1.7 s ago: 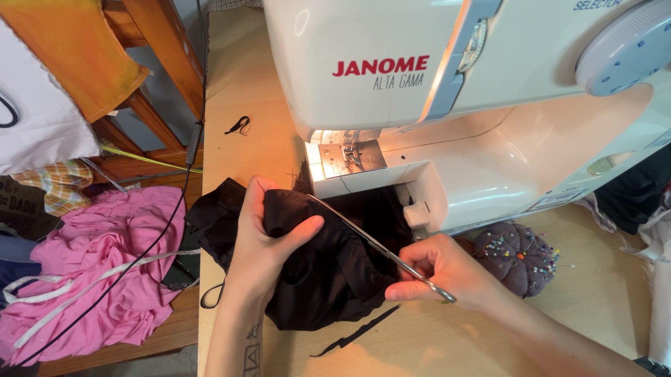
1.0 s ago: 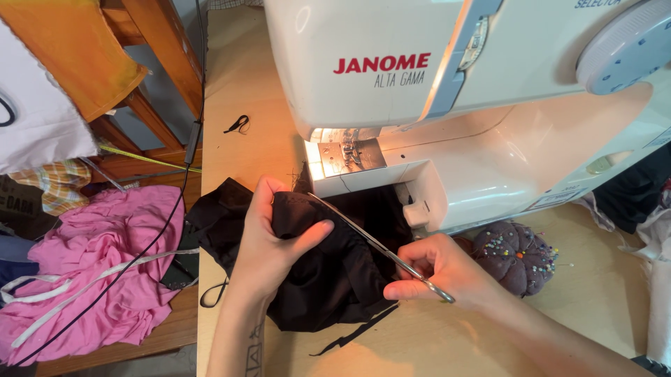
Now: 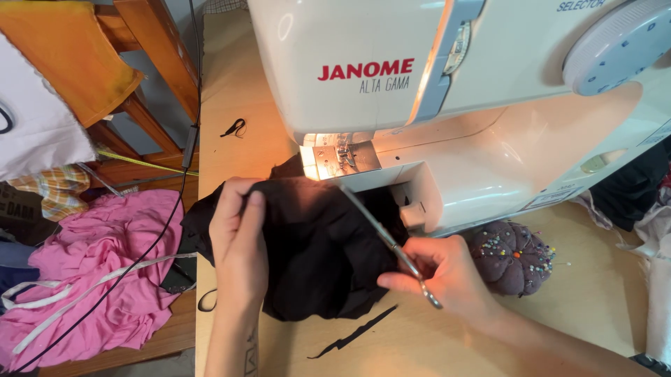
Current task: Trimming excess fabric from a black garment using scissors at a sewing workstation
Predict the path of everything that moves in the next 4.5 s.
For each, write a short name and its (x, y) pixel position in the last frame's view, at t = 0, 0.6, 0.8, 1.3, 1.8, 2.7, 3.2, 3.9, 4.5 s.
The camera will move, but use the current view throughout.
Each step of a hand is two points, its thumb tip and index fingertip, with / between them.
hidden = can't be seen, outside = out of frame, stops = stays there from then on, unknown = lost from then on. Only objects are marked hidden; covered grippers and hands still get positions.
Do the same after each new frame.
black garment: (312, 249) (313, 259) (314, 259) (314, 260) (315, 263) stops
metal scissors: (392, 245) (383, 260) (384, 254) (384, 257) (382, 258) (380, 258) (380, 255) (383, 256) (387, 254)
left hand: (256, 195)/(268, 197) (294, 211)/(262, 207) (309, 216)/(271, 204) (311, 221)/(265, 209) (324, 232)/(281, 209) (331, 232)/(293, 211) (317, 222)/(275, 210) (314, 221)/(275, 213) (320, 223)/(282, 214)
right hand: (380, 281)/(419, 281) (376, 300)/(414, 292) (380, 295)/(423, 287) (380, 297)/(418, 291) (381, 301)/(414, 292) (378, 300)/(409, 291) (379, 298)/(416, 288) (380, 297)/(417, 287) (385, 294)/(425, 282)

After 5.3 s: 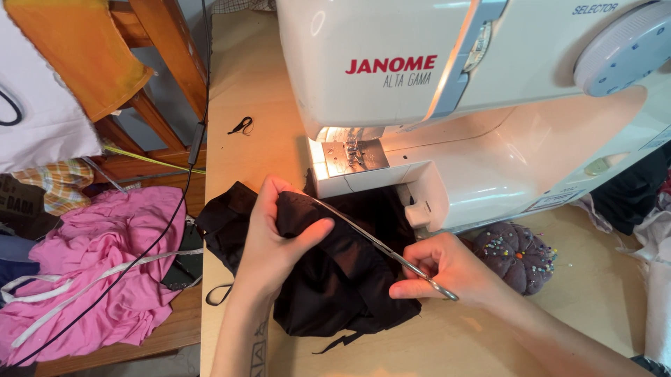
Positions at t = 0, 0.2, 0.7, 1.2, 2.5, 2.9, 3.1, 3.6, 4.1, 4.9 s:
left hand: (331, 221)/(300, 208) (335, 223)/(301, 208) (337, 223)/(306, 207) (346, 232)/(313, 213) (324, 213)/(277, 203) (321, 209)/(277, 199) (326, 212)/(279, 200) (324, 218)/(277, 203) (332, 227)/(296, 208) (337, 228)/(301, 209)
right hand: (392, 293)/(414, 286) (391, 295)/(412, 285) (392, 294)/(413, 286) (390, 292)/(411, 284) (389, 289)/(410, 284) (392, 293)/(415, 286) (393, 293)/(416, 286) (390, 292)/(428, 282) (393, 296)/(420, 284) (392, 298)/(417, 288)

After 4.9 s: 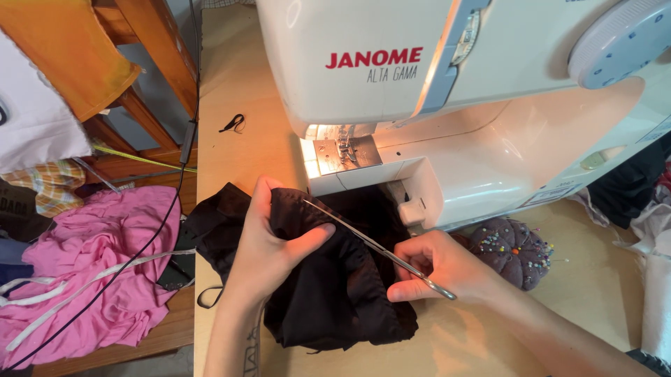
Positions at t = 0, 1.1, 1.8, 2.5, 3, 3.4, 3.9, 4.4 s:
black garment: (319, 267) (323, 269) (323, 270) (325, 270) (323, 269) (326, 259) (319, 253) (319, 254)
metal scissors: (386, 252) (387, 253) (387, 253) (387, 254) (384, 253) (402, 224) stops
left hand: (330, 227)/(293, 209) (338, 230)/(298, 214) (335, 231)/(294, 214) (341, 230)/(300, 216) (337, 229)/(295, 214) (322, 221)/(306, 226) (286, 202)/(271, 197) (311, 211)/(299, 205)
right hand: (387, 297)/(413, 286) (386, 300)/(412, 284) (390, 298)/(418, 285) (388, 301)/(409, 282) (384, 292)/(423, 280) (396, 264)/(416, 266) (398, 259)/(418, 257) (398, 260)/(420, 258)

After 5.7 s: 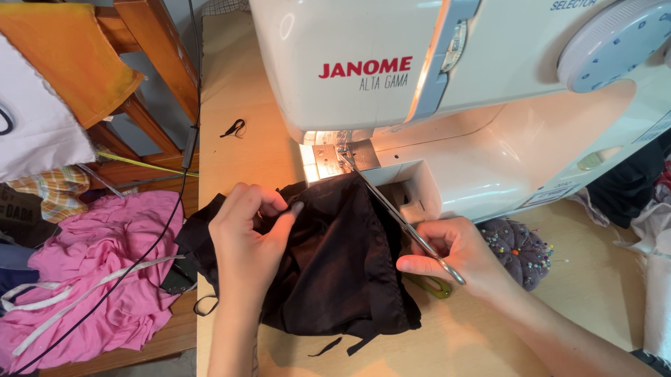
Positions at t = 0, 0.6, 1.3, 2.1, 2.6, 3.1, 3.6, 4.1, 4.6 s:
black garment: (318, 257) (314, 268) (315, 271) stops
metal scissors: (407, 226) (395, 244) (390, 251) (379, 250) (376, 253) (382, 252) stops
left hand: (291, 206)/(284, 208) (293, 207)/(280, 208) (318, 221)/(281, 200) (322, 226)/(280, 215) (312, 220)/(265, 215) (326, 226)/(287, 214) (326, 225)/(287, 215) (326, 227)/(284, 216) (317, 220)/(283, 213)
right hand: (397, 265)/(417, 262) (390, 285)/(411, 277) (396, 294)/(433, 286) (377, 293)/(406, 280) (373, 292)/(411, 284) (377, 292)/(415, 282) (379, 296)/(409, 286) (379, 294)/(419, 284) (383, 292)/(421, 281)

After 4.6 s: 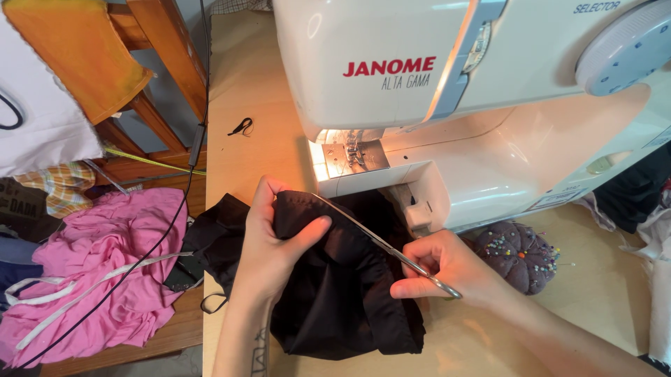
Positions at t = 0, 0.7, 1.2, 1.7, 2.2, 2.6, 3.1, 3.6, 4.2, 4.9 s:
metal scissors: (391, 250) (391, 254) (391, 256) (410, 234) (415, 226) (397, 247) (400, 250) (396, 255) stops
left hand: (327, 219)/(293, 210) (333, 229)/(296, 212) (340, 234)/(300, 219) (316, 226)/(296, 241) (282, 192)/(289, 207) (320, 219)/(269, 206) (325, 218)/(274, 204) (330, 218)/(292, 209) (331, 220)/(289, 198) (345, 230)/(306, 211)
right hand: (390, 292)/(428, 282) (389, 293)/(429, 283) (389, 295)/(428, 285) (398, 270)/(441, 268) (404, 259)/(429, 258) (394, 283)/(420, 278) (400, 291)/(423, 283) (396, 303)/(414, 289) (394, 292)/(416, 285) (393, 297)/(411, 287)

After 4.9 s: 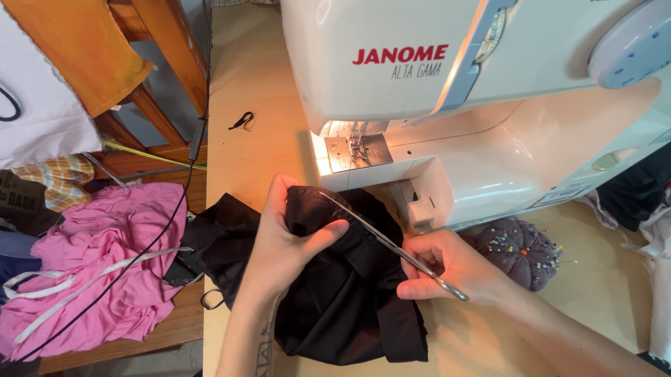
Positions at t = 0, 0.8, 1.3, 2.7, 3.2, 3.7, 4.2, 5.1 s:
black garment: (331, 274) (336, 274) (332, 272) (331, 259) (329, 262) (323, 264) (326, 264) (328, 268)
metal scissors: (398, 249) (395, 248) (395, 248) (428, 221) (410, 240) (412, 238) (418, 231) (404, 244)
left hand: (348, 224)/(309, 205) (352, 221)/(311, 205) (339, 215)/(298, 203) (294, 203)/(288, 193) (248, 181)/(253, 191) (302, 204)/(256, 192) (323, 211)/(270, 191) (315, 200)/(314, 191)
right hand: (395, 293)/(413, 282) (393, 293)/(412, 280) (392, 286)/(415, 280) (413, 256)/(436, 255) (400, 277)/(423, 269) (410, 280)/(433, 273) (413, 271)/(434, 263) (402, 284)/(428, 276)

